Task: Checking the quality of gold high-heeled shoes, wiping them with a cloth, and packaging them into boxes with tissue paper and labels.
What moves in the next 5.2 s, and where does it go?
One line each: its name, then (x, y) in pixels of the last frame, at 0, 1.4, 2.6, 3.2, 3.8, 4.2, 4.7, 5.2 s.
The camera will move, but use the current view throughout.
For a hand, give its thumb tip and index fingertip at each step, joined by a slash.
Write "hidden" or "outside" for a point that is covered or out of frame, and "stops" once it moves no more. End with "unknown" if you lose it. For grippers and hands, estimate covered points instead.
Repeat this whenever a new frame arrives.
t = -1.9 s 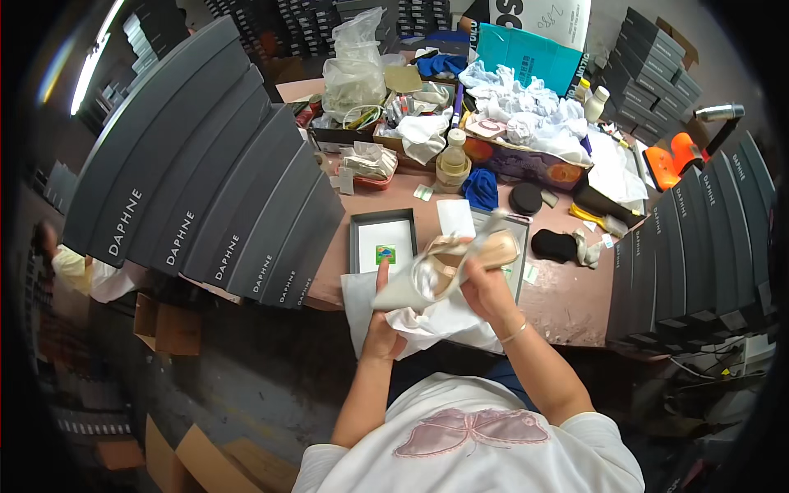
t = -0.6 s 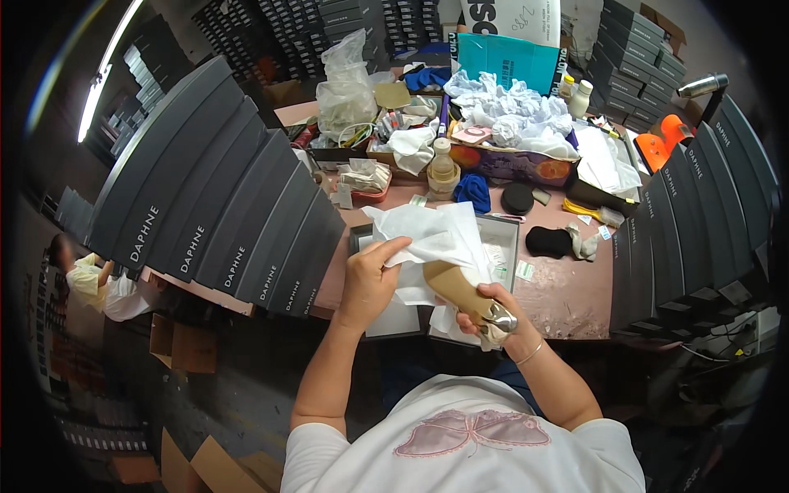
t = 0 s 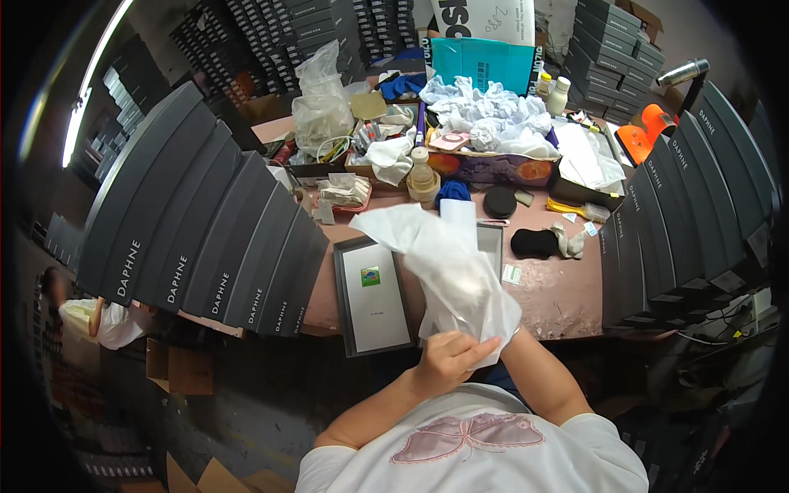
white shoe wrapping bag: (454, 277) (539, 334) (469, 290) hidden hidden hidden hidden hidden
gray shoebox base: (488, 250) (488, 250) (488, 250) (471, 293) (596, 260) hidden hidden hidden
gray Daphne shoebox lid: (374, 296) (374, 296) (367, 282) (456, 280) (489, 194) hidden hidden hidden
white tissue divider sheet: (459, 222) (461, 259) (440, 294) hidden hidden hidden hidden hidden
gray shoebox lid with white logo: (142, 197) (142, 197) (142, 197) (142, 197) (142, 197) (142, 197) (142, 197) (143, 161)
gray shoebox base: (170, 197) (170, 197) (170, 197) (170, 197) (170, 197) (170, 197) (170, 197) (192, 164)
left hand: (475, 357)/(499, 336) (471, 316)/(490, 284) (402, 317)/(394, 318) (418, 292)/(413, 277) (437, 258)/(470, 240) unknown
right hand: (466, 260)/(446, 251) (555, 334)/(536, 315) (469, 291)/(473, 266) (474, 292)/(482, 294) (521, 337)/(571, 257) unknown

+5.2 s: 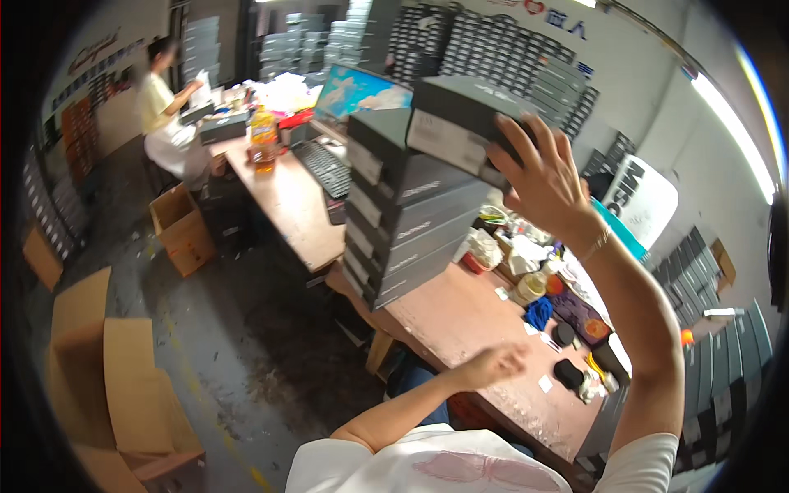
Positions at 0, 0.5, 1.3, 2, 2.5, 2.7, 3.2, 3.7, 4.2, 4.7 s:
gray shoebox lid with white logo: (478, 105) (535, 338) (520, 365) (470, 325) stops
gray shoebox base: (466, 138) (508, 374) (505, 383) (520, 367) (523, 360) (526, 364) (534, 360) (549, 361) (554, 350) (554, 350)
white shoe wrapping bag: hidden hidden hidden (562, 353) (557, 364) (553, 365) (568, 374) (585, 346) (558, 364) (558, 367)
left hand: (521, 372)/(528, 349) (499, 332)/(514, 332) (493, 362)/(490, 370) (490, 363)/(501, 341) (514, 393)/(524, 377) (512, 393)/(525, 379) (496, 395)/(500, 392) (536, 355)/(535, 354) (520, 349)/(527, 354) (503, 343)/(519, 351)
right hand: (514, 186)/(492, 151) (544, 405)/(550, 368) (521, 409)/(520, 407) (526, 376)/(540, 353) (555, 368)/(549, 363) (545, 376)/(539, 370) (550, 383)/(546, 367) (569, 352)/(562, 339) (537, 369)/(535, 368) (542, 383)/(543, 362)

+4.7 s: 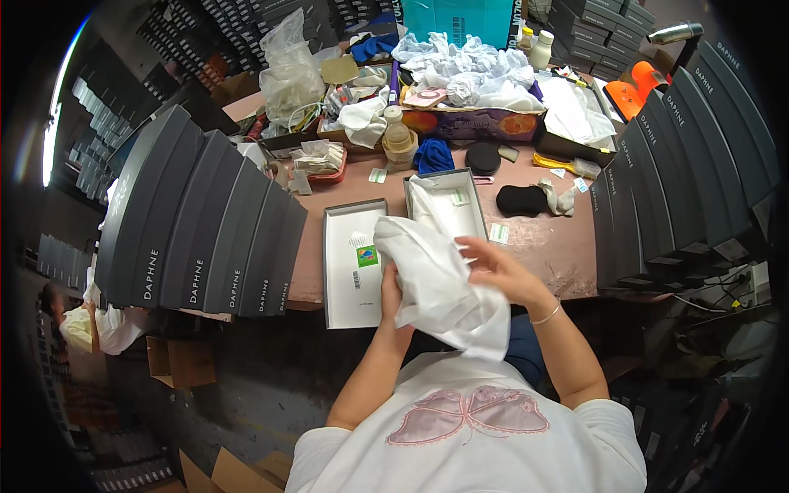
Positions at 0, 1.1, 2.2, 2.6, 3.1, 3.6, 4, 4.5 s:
white shoe wrapping bag: (441, 286) (400, 249) (333, 215) (321, 238) stops
gold high-heeled shoe: hidden (445, 265) (437, 288) (425, 286) (350, 265) (401, 287) (399, 313) (418, 326)
white tissue stuffing ball: hidden hidden (455, 285) (423, 289) (445, 262) (464, 237) stops
left hand: (392, 258)/(424, 245) (356, 216)/(383, 206) (364, 217)/(402, 232) (403, 289)/(432, 279) (326, 256)/(360, 255) (373, 289)/(397, 272) (358, 275)/(375, 271) (381, 280)/(400, 273)
right hand: (466, 277)/(456, 244) (449, 283)/(440, 250) (501, 300)/(488, 292) (442, 312)/(432, 281) (474, 240)/(462, 220) (372, 282)/(383, 273) (373, 323)/(383, 316) (410, 348)/(406, 322)

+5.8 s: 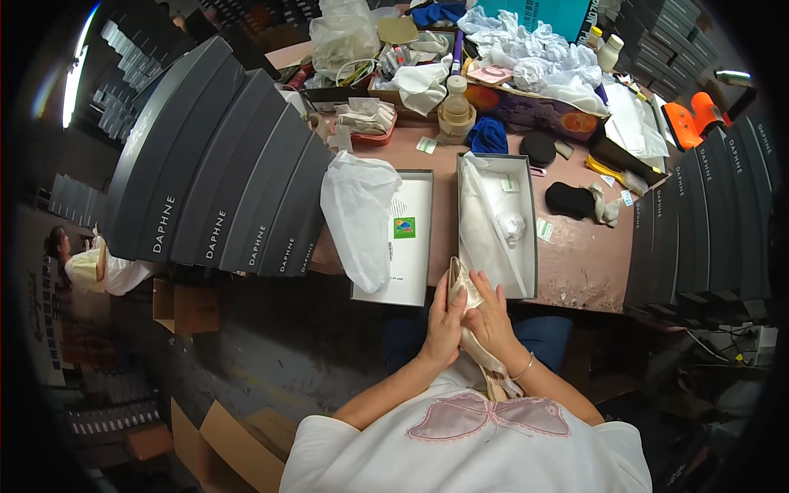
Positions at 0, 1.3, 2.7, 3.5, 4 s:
white shoe wrapping bag: (359, 217) (359, 217) (493, 232) hidden hidden
gold high-heeled shoe: (473, 323) (483, 303) hidden (574, 256) (574, 256)
white tissue stuffing ball: (512, 228) (489, 292) hidden hidden hidden
white shoe wrapping bag: hidden hidden (571, 207) (482, 234) (499, 215)
left hand: (456, 288)/(452, 268) (484, 324)/(477, 287) (483, 260)/(484, 241) (462, 230)/(456, 209) (473, 311)/(433, 242)
right hand: (461, 313)/(456, 294) (486, 295)/(501, 244) (579, 239)/(583, 208) (517, 284)/(504, 256) (517, 229)/(498, 226)

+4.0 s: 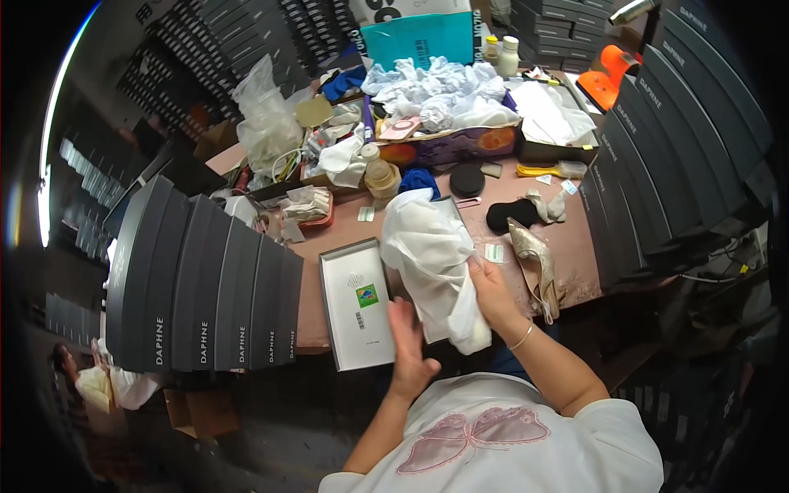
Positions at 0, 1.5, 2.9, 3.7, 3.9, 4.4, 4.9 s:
gold high-heeled shoe: hidden (534, 207) (424, 329) (441, 356) (440, 354) (456, 349) (448, 354)
white tissue stuffing ball: hidden (554, 229) (444, 261) stops
left hand: (441, 351)/(393, 300) (479, 300)/(471, 285) (394, 330)/(427, 314) (409, 320)/(403, 306) (414, 314)/(410, 296) (415, 300)/(416, 285) (408, 313)/(403, 298)
right hand: (463, 265)/(447, 267) (573, 244)/(574, 229) (442, 320)/(442, 312) (424, 366)/(421, 349) (463, 373)/(448, 350) (422, 321)/(420, 301) (419, 332)/(417, 291)

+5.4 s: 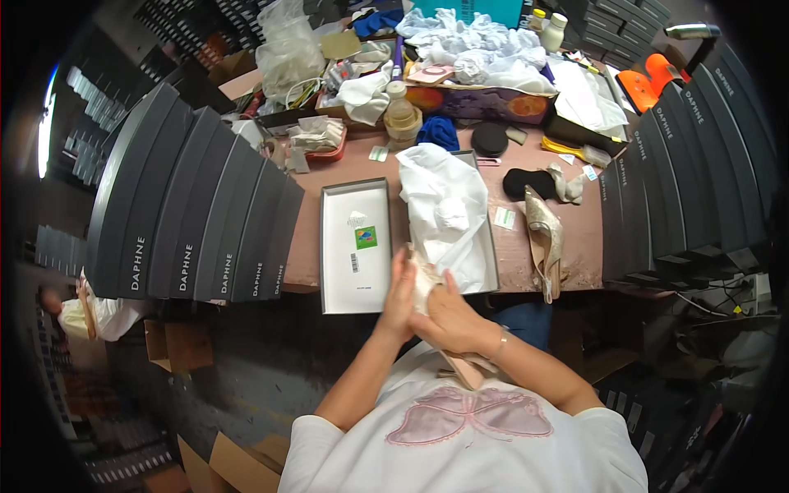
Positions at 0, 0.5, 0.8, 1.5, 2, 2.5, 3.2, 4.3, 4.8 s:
gold high-heeled shoe: (441, 314) (414, 306) (413, 301) (422, 296) (394, 262) (406, 269) (450, 246) (422, 312) (437, 331)
white tissue stuffing ball: (452, 213) (452, 213) (449, 213) (422, 275) hidden hidden (415, 236) hidden hidden
left hand: (403, 260)/(405, 243) (396, 301)/(415, 288) (378, 278)/(419, 274) (416, 299)/(427, 293) (390, 266)/(421, 254) (395, 262)/(450, 255) (359, 254)/(402, 235) (337, 282)/(387, 256) (443, 287)/(459, 283)
right hand: (412, 323)/(413, 294) (435, 345)/(429, 321) (452, 234)/(444, 210) (426, 288)/(427, 264) (448, 338)/(440, 299) (428, 349)/(421, 329) (505, 270)/(491, 276) (490, 283)/(481, 299) (559, 174)/(560, 162)

